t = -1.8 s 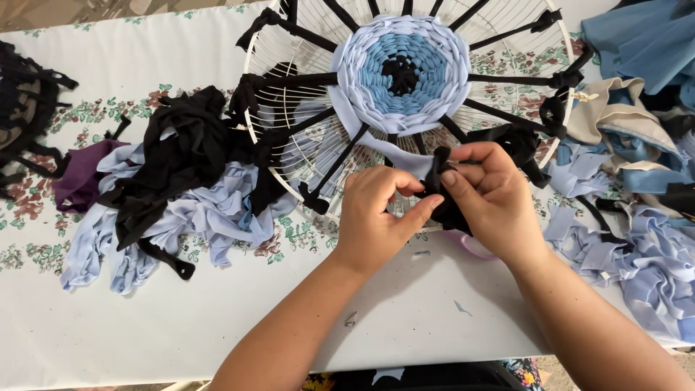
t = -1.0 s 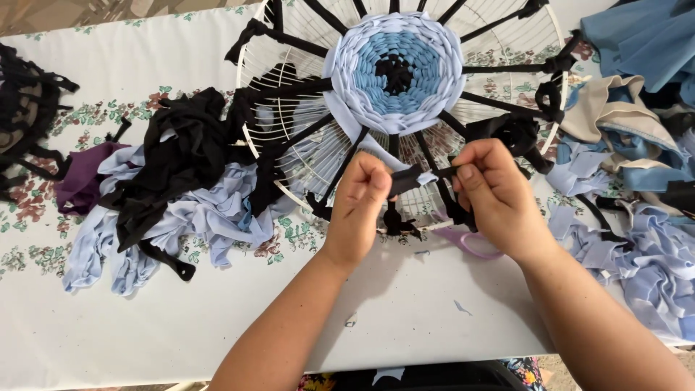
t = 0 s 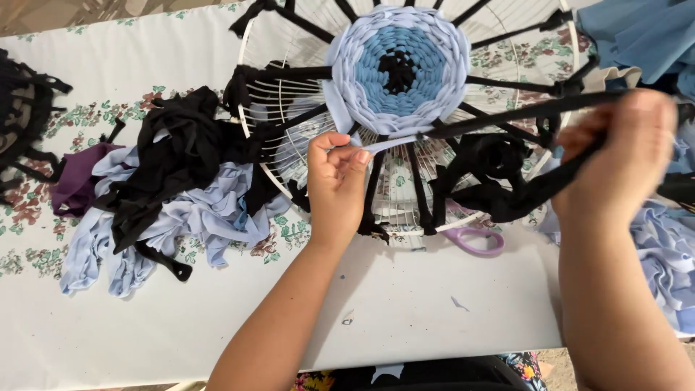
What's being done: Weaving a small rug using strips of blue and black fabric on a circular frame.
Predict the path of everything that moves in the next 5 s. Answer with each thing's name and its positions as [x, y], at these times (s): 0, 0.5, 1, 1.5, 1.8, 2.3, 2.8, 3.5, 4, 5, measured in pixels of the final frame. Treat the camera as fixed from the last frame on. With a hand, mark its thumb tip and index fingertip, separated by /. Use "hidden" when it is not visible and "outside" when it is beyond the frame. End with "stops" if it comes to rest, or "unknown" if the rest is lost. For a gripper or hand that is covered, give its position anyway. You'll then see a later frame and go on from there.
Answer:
round white wire frame with woven rug: [399, 71] [399, 71] [399, 71] [399, 71] [399, 71] [399, 71] [399, 71] [399, 71] [403, 70] [412, 78]
long black fabric strip: [510, 168] [495, 149] [480, 180] [542, 150] [425, 213] [437, 203] [431, 198] [438, 238] [483, 180] [405, 186]
light blue fabric strip: [386, 143] [400, 160] [390, 170] [427, 130] [385, 153] [379, 159] [379, 149] [382, 165] [408, 151] [370, 151]
left hand: [363, 154]/[348, 142] [387, 167]/[376, 159] [391, 173]/[380, 149] [389, 172]/[371, 147] [429, 248]/[424, 181] [410, 234]/[424, 200] [428, 229]/[414, 173] [369, 168]/[367, 154] [380, 168]/[364, 145] [379, 193]/[394, 173]
right hand: [658, 102]/[634, 122] [445, 181]/[442, 156] [461, 200]/[464, 132] [546, 135]/[548, 121] [429, 215]/[421, 180] [482, 161]/[477, 148] [430, 198]/[419, 166] [434, 228]/[408, 208] [464, 160]/[459, 139] [446, 189]/[427, 171]

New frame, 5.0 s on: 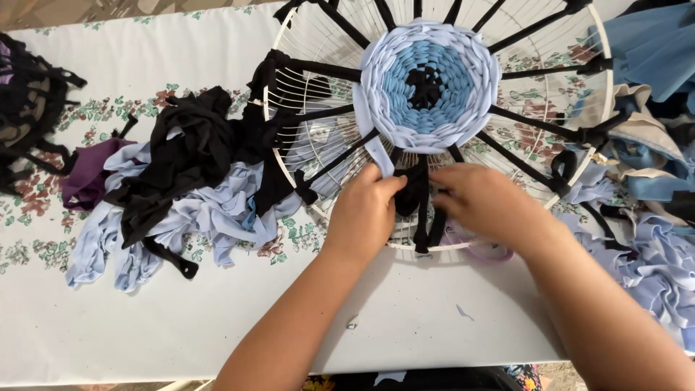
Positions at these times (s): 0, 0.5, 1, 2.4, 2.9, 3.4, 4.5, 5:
round white wire frame with woven rug: [426, 86] [423, 85] [435, 92] [434, 94] [433, 91] [431, 91] [438, 89] [436, 96]
long black fabric strip: [413, 191] [476, 175] [427, 228] [424, 225] [421, 224] [420, 226] [424, 222] [485, 176]
light blue fabric strip: [380, 155] [396, 164] [391, 162] [392, 167] [391, 166] [393, 168] [388, 159] [429, 171]
left hand: [388, 197]/[403, 179] [416, 193]/[395, 158] [367, 162]/[367, 155] [379, 146]/[373, 148] [378, 141]/[373, 137] [376, 154]/[369, 154] [346, 126]/[321, 103] [353, 137]/[352, 127]
right hand: [453, 196]/[435, 178] [474, 164]/[466, 141] [410, 233]/[409, 220] [405, 234]/[407, 224] [402, 237]/[404, 227] [404, 238]/[404, 228] [407, 237]/[405, 226] [459, 184]/[457, 160]

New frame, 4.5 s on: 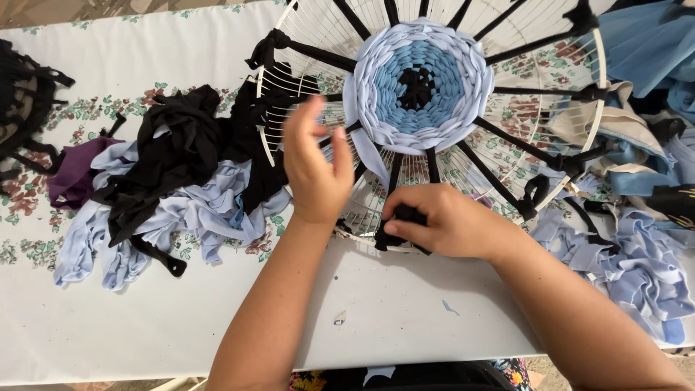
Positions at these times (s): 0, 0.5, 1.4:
long black fabric strip: [407, 220] [466, 174] [422, 197]
light blue fabric strip: [371, 159] [411, 170] [391, 160]
left hand: [327, 126]/[302, 103] [338, 137]/[337, 127] [350, 102]/[353, 92]
right hand: [390, 235]/[389, 224] [440, 182]/[439, 158] [421, 205]/[412, 189]

